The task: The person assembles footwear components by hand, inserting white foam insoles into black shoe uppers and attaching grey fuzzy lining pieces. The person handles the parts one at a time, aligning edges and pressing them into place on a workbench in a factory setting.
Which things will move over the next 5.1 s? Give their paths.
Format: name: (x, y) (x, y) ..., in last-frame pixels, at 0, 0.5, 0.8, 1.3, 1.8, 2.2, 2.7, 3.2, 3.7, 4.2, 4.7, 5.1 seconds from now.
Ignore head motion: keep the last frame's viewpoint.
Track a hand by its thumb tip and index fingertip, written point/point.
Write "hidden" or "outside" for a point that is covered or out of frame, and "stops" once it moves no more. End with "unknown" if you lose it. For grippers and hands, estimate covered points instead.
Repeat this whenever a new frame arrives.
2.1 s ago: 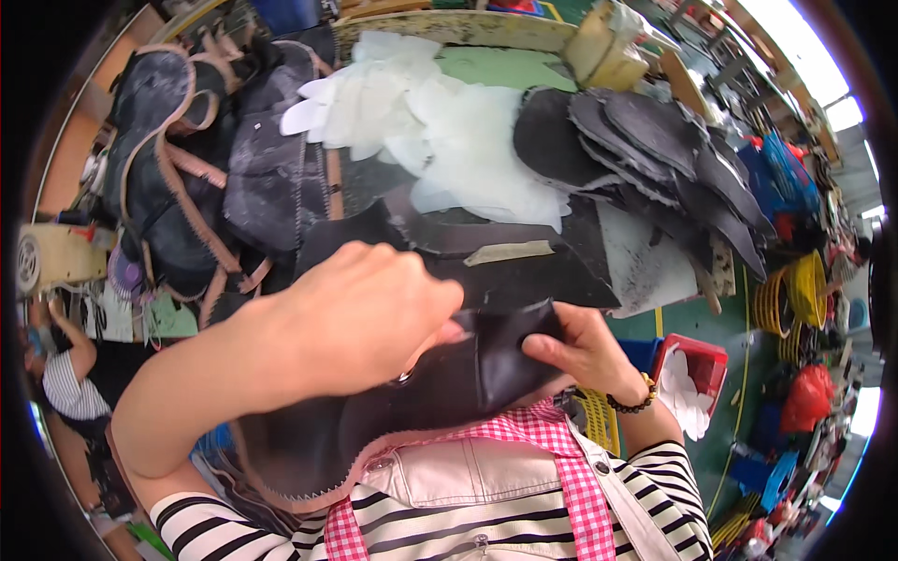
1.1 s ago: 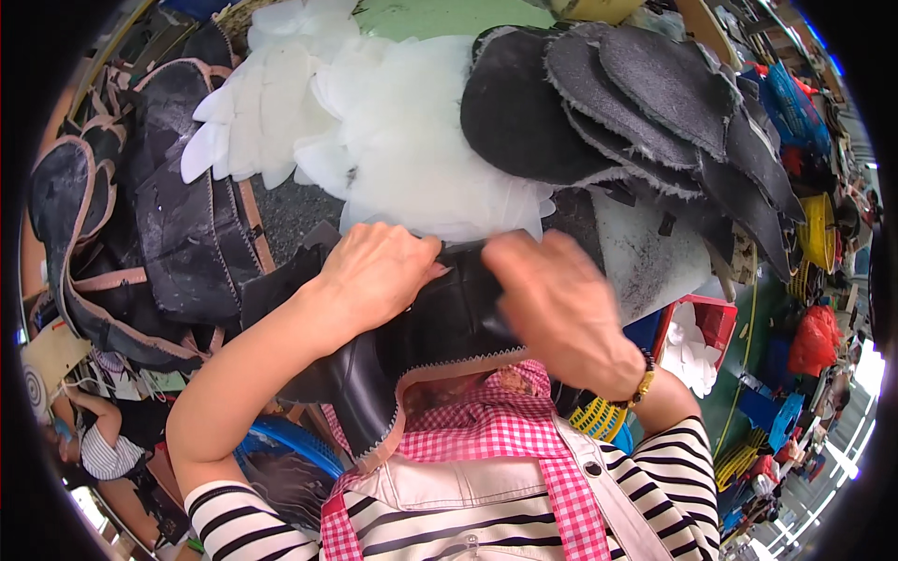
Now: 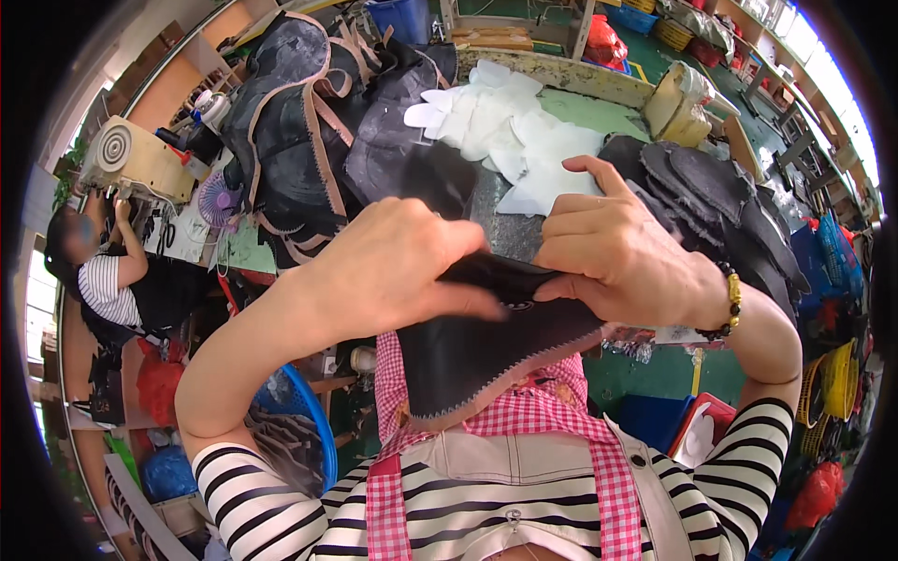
black shoe upper with grey fuzzy lining: (491, 330) (522, 295) (505, 285) (462, 267) (483, 308) (491, 283) (478, 294) (486, 303) (463, 342) (455, 223) (487, 165) (512, 224)
left hand: (471, 311)/(464, 267) (482, 291)/(453, 261) (474, 282)/(440, 258) (458, 258)/(420, 240) (372, 229)/(441, 208) (443, 258)/(443, 242) (447, 277)/(432, 261) (457, 286)/(432, 273) (440, 323)/(437, 300) (400, 231)/(383, 160) (435, 257)/(445, 232) (453, 295)/(455, 288)
right hand: (564, 288)/(560, 266) (566, 253)/(556, 241) (535, 244)/(526, 226) (507, 223)/(493, 207) (521, 295)/(535, 261) (536, 282)/(551, 254) (533, 298)/(554, 256) (539, 314)/(557, 275) (488, 326)/(531, 301) (517, 242)/(557, 187) (553, 208)/(540, 195) (537, 296)/(509, 256)

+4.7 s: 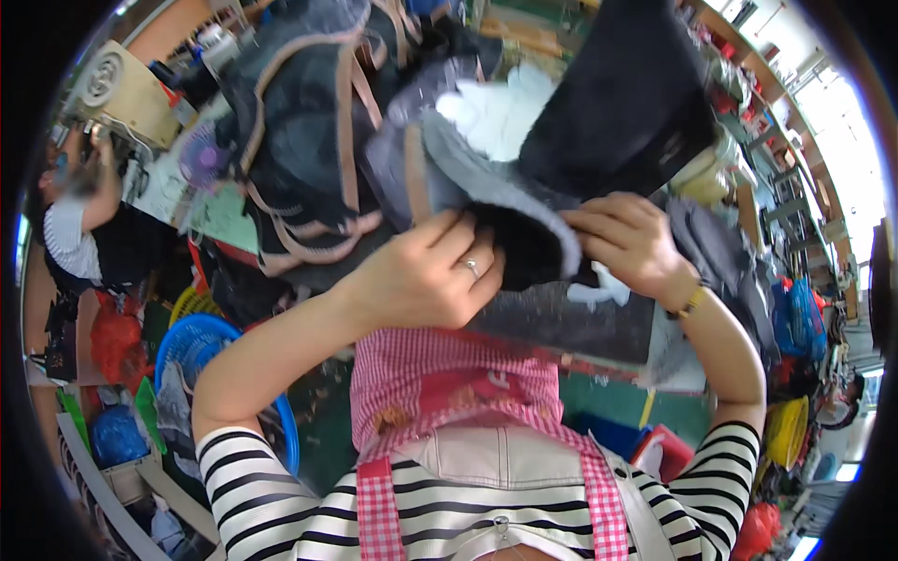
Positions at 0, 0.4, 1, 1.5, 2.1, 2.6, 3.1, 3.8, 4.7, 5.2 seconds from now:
black shoe upper with grey fuzzy lining: (540, 196) (533, 251) (516, 252) (519, 254) (521, 272) (508, 304) (517, 323) (508, 321) (510, 331) (496, 337)
left hand: (462, 284)/(481, 260) (458, 313)/(461, 306) (456, 298)/(443, 291) (443, 286)/(423, 262) (442, 298)/(412, 276) (424, 311)/(419, 293) (422, 340)/(414, 329) (454, 325)/(435, 319) (471, 330)/(469, 315) (471, 321)/(441, 324)
right hand: (592, 257)/(584, 242) (541, 328)/(524, 285) (537, 333)/(513, 314) (527, 340)/(493, 319) (514, 263)/(501, 216) (479, 306)/(481, 279) (476, 313)/(500, 283) (524, 295)/(551, 281) (521, 301)/(536, 288) (508, 306)/(549, 281)

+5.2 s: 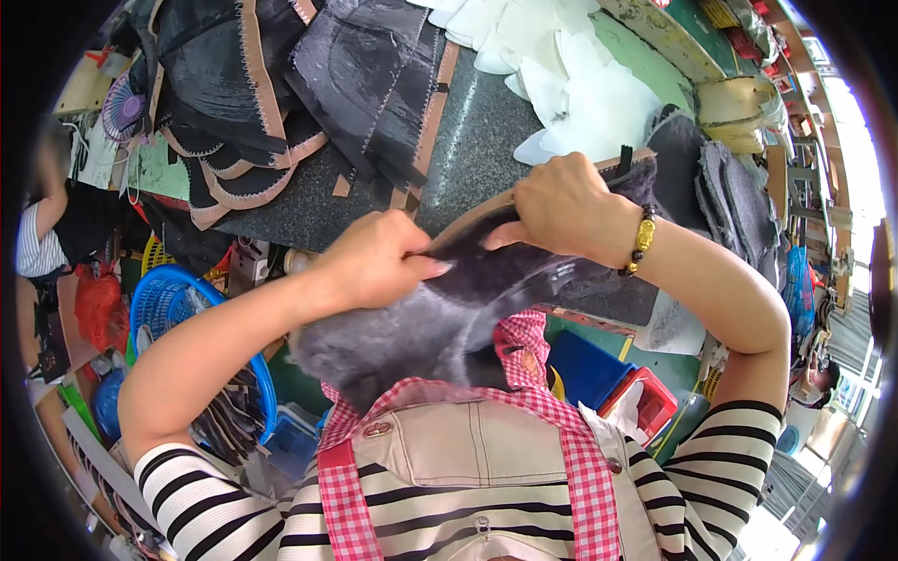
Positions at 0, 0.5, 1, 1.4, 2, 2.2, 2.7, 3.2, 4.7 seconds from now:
black shoe upper with grey fuzzy lining: (477, 288) (469, 278) (475, 263) (494, 247) (496, 250) (481, 255) (507, 148) (507, 175) (515, 211)
left hand: (445, 271)/(408, 270) (501, 224)/(482, 213) (516, 215)/(486, 206) (508, 215)/(481, 206) (510, 210)/(481, 198) (505, 210)/(476, 199) (471, 84)/(446, 108) (457, 154)/(459, 169) (327, 172)/(359, 149)
right hand: (493, 248)/(548, 217) (576, 264)/(564, 236) (581, 205)/(598, 200) (603, 207)/(622, 209) (600, 199)/(623, 177) (546, 247)/(585, 202) (720, 197)/(752, 167) (537, 301)/(560, 230) (402, 180)/(408, 158)

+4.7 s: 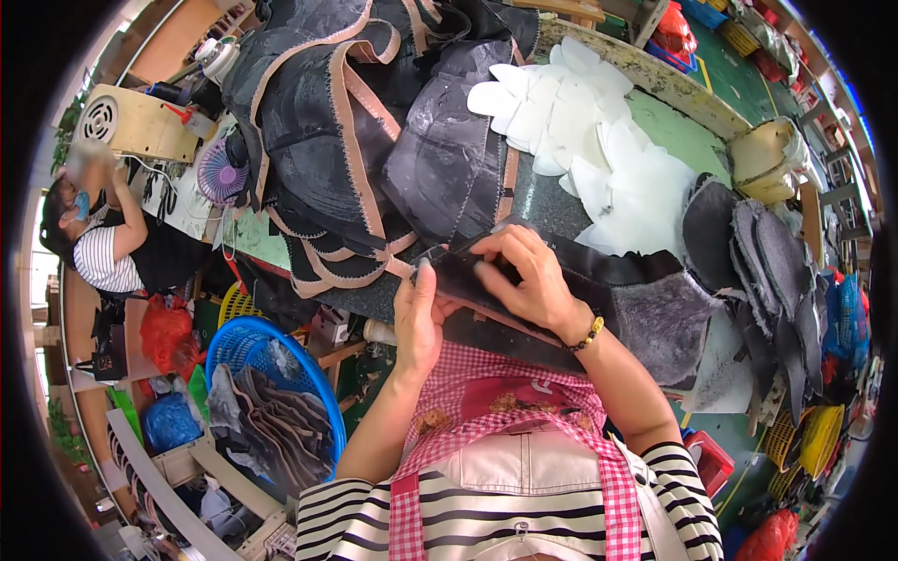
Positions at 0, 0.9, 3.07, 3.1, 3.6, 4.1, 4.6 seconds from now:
black shoe upper with grey fuzzy lining: (568, 297) (574, 292) (506, 264) (507, 267) (462, 288) (405, 305) (212, 454)
left hand: (418, 266)/(442, 246) (465, 274)/(455, 268) (461, 232)/(460, 227) (454, 232)/(454, 226) (389, 258)/(390, 237) (326, 351)/(314, 319) (251, 450)/(249, 433)
right hand: (478, 274)/(482, 257) (494, 299)/(496, 284) (552, 347)/(554, 310) (563, 360)/(567, 324) (610, 311)/(615, 299) (524, 302)/(505, 292) (440, 260)/(416, 231)

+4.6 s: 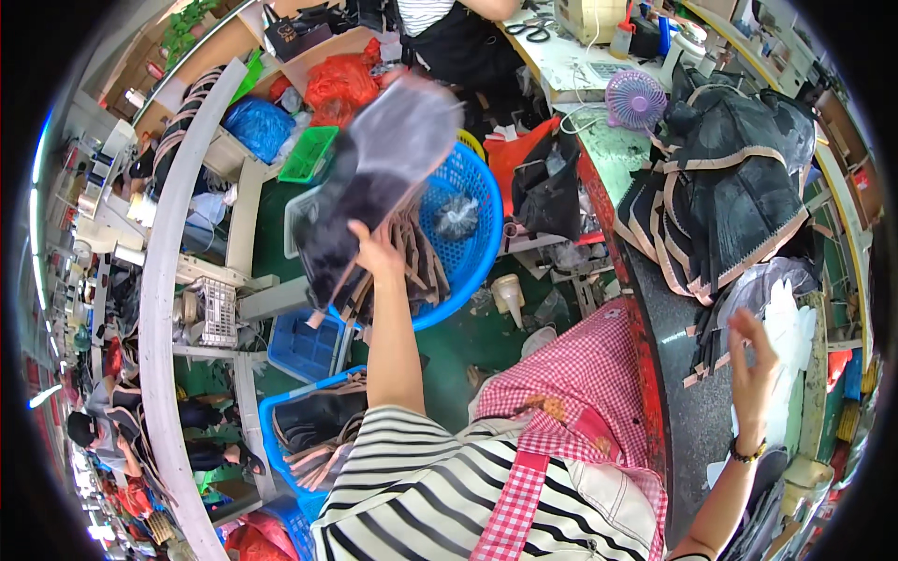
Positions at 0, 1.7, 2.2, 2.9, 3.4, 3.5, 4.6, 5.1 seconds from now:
black shoe upper with grey fuzzy lining: (368, 189) hidden (472, 239) stops
black shoe upper with tan trim: (758, 302) (844, 255) (778, 358) (713, 319) (713, 317) (716, 320) (725, 322) (726, 367)
white half-moon foam insert: hidden hidden hidden (768, 388) (771, 393) (839, 405) (695, 414) (703, 466)
left hand: (350, 229)/(360, 217) (854, 223)/(861, 227) (852, 332)/(856, 343) (724, 437)/(742, 427) (718, 434)/(739, 424) (719, 438)/(740, 427) (686, 395)/(695, 380) (727, 339)/(743, 341)

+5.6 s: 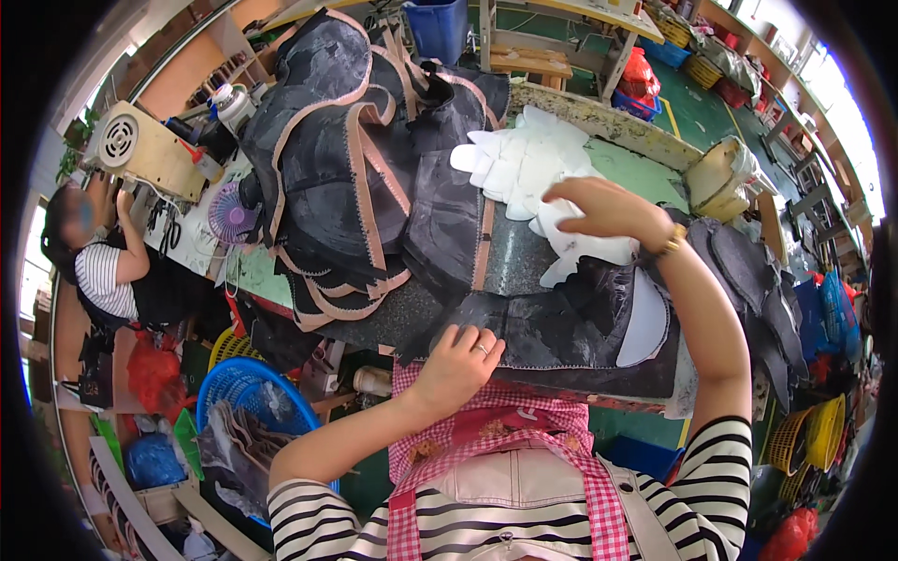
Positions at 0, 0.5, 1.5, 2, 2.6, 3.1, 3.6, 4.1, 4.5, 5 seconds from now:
black shoe upper with tan trim: (540, 325) (542, 324) (542, 324) (542, 324) (561, 319) (563, 327) (566, 320) (566, 394) (545, 292) (590, 355)
white notched foam insert: hidden (530, 173) (538, 175) (569, 123) (505, 335) (516, 332) (504, 329) hidden hidden hidden
left hand: (485, 363)/(499, 339) (505, 194)/(507, 190) (535, 207)/(518, 167) (531, 216)/(517, 169) (479, 337)/(473, 348) (489, 370)/(495, 344) (477, 356)/(491, 332) (526, 391)/(544, 333) (525, 409)/(526, 393) (585, 394)/(579, 371)
right hand: (569, 225)/(550, 200) (555, 199)/(549, 189) (541, 154)/(558, 155) (629, 93)/(608, 103) (526, 368)/(521, 337) (510, 369)/(510, 347) (522, 361)/(526, 347) (577, 341)/(562, 316) (593, 353)/(586, 321) (735, 297)/(744, 260)

